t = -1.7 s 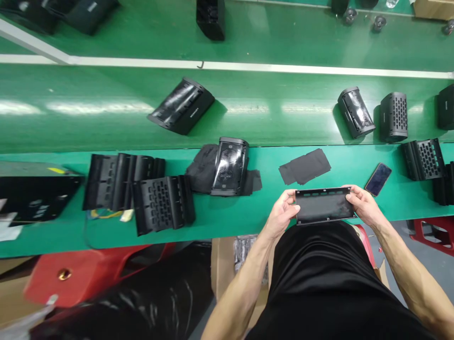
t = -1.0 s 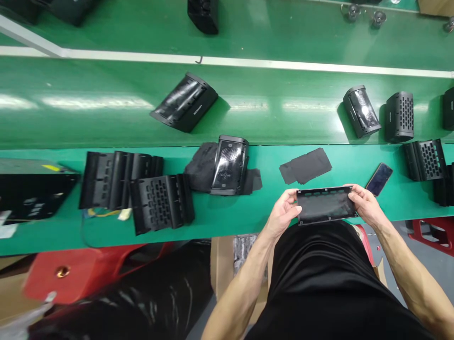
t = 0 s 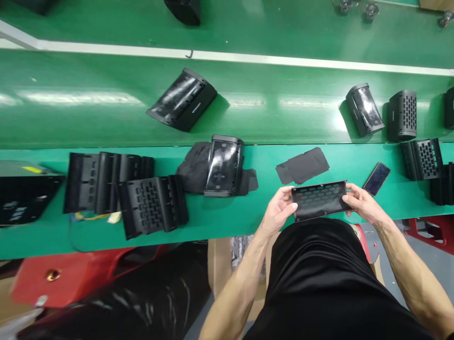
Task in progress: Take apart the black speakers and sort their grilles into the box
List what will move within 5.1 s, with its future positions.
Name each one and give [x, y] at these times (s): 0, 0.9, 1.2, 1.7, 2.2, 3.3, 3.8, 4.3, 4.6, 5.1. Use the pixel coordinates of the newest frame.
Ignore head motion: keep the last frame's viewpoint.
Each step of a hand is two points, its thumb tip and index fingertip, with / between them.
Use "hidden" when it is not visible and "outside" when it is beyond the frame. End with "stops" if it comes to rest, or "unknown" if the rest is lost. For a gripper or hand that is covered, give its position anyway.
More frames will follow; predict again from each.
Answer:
curved black speaker grille: [320, 200] [322, 201] [322, 200] [316, 189] [289, 164] [311, 166] hidden hidden hidden hidden
black speaker body: [365, 110] [365, 110] [365, 110] [365, 110] [372, 98] [346, 153] [302, 190] [296, 181] [310, 176] [317, 207]
left hand: [297, 204]/[294, 189] [298, 204]/[297, 189] [296, 202]/[296, 189] [283, 192]/[292, 174] [276, 172]/[292, 149] [302, 165]/[320, 150] [305, 179]/[322, 153] [301, 171]/[315, 151] [295, 164]/[302, 134] [288, 185]/[290, 141]
right hand: [341, 199]/[338, 190] [339, 195]/[340, 195] [345, 189]/[339, 196] [345, 181]/[342, 192] [381, 102]/[372, 120] [351, 163]/[364, 128] [326, 182]/[340, 134] [330, 191]/[353, 141] [338, 188]/[368, 155] [364, 201]/[393, 146]

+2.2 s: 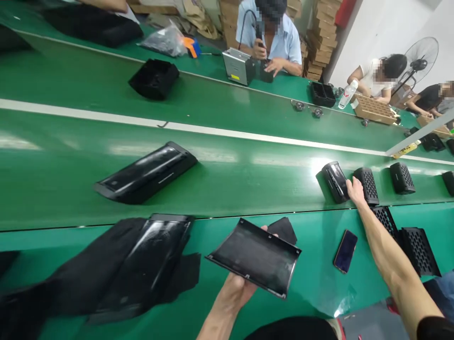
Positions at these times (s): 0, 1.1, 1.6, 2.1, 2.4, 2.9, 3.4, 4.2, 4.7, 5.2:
curved black speaker grille: [255, 257] outside hidden hidden hidden hidden hidden hidden hidden hidden
black speaker body: [336, 182] [309, 281] outside outside outside hidden outside outside outside outside
left hand: [236, 278]/[261, 232] [269, 264]/[291, 236] [271, 291]/[293, 243] [267, 279]/[286, 238] [260, 275]/[272, 223] [246, 315]/[258, 238] outside/[248, 246] [255, 336]/[257, 266] outside/[263, 301] [264, 332]/[261, 298]
right hand: [344, 180]/[340, 192] [323, 256]/[332, 210] [297, 287]/[310, 222] [301, 299]/[323, 231] [310, 296]/[338, 249] [339, 318]/[358, 238] [312, 301]/[301, 252] [321, 325]/[327, 269] unknown

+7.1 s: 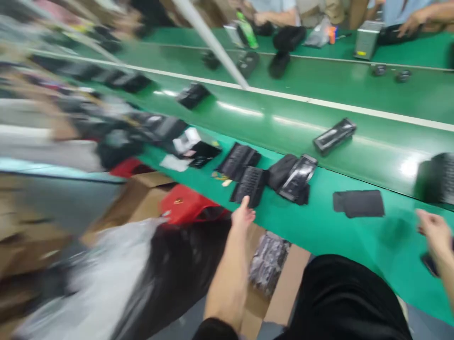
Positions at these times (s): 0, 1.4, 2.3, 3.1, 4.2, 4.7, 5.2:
curved black speaker grille: [249, 186] [360, 228] [362, 233] [367, 223] [373, 235] [371, 233] [369, 227]
black fabric liner: hidden [358, 231] [362, 239] [368, 227] [372, 238] [370, 235] [368, 230]

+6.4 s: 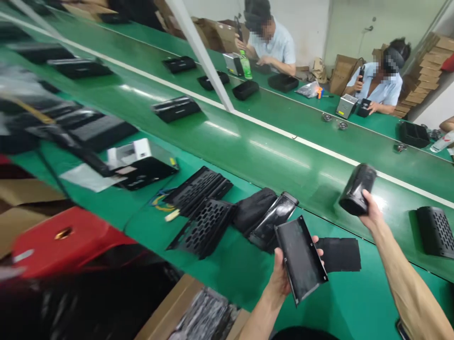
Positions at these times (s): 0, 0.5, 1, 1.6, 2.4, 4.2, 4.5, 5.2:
curved black speaker grille: [301, 259] [333, 268] hidden hidden hidden hidden hidden hidden
black speaker body: [358, 189] [388, 297] outside [346, 304] outside hidden outside outside
black fabric liner: [301, 259] [333, 268] hidden hidden hidden hidden hidden hidden
left hand: [277, 250]/[315, 241] [314, 261]/[340, 244] [329, 294]/[357, 257] [338, 268]/[344, 239] [336, 308]/[341, 236] outside/[370, 268] outside/[346, 281] outside/[320, 286]
right hand: [362, 192]/[362, 194] [389, 291]/[393, 240] [355, 307]/[367, 248] [359, 312]/[395, 278] outside/[423, 292] unknown

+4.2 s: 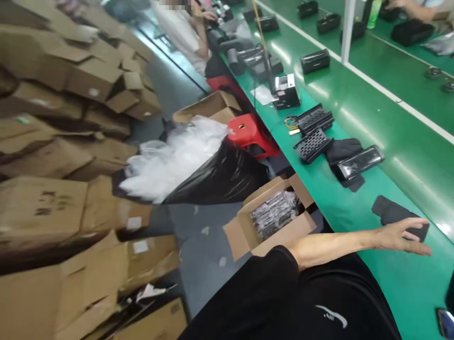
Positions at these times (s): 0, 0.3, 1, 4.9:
black speaker body: hidden [432, 258] [393, 256] hidden
left hand: [442, 278]/[440, 228] [412, 260]/[415, 216] [376, 236]/[377, 215] unknown

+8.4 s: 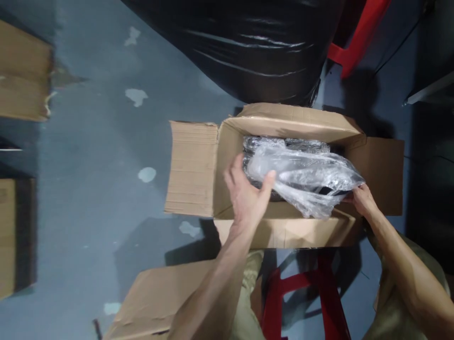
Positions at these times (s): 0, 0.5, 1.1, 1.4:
clear plastic bag: [305, 177] [318, 197] [331, 215] [334, 223]
left hand: [273, 174]/[245, 154] [320, 196]/[324, 193] [350, 235]/[345, 242] [338, 259]/[331, 261]
right hand: [346, 184]/[344, 184] [344, 193]/[341, 188] [339, 192]/[338, 193] [339, 194]/[338, 185]

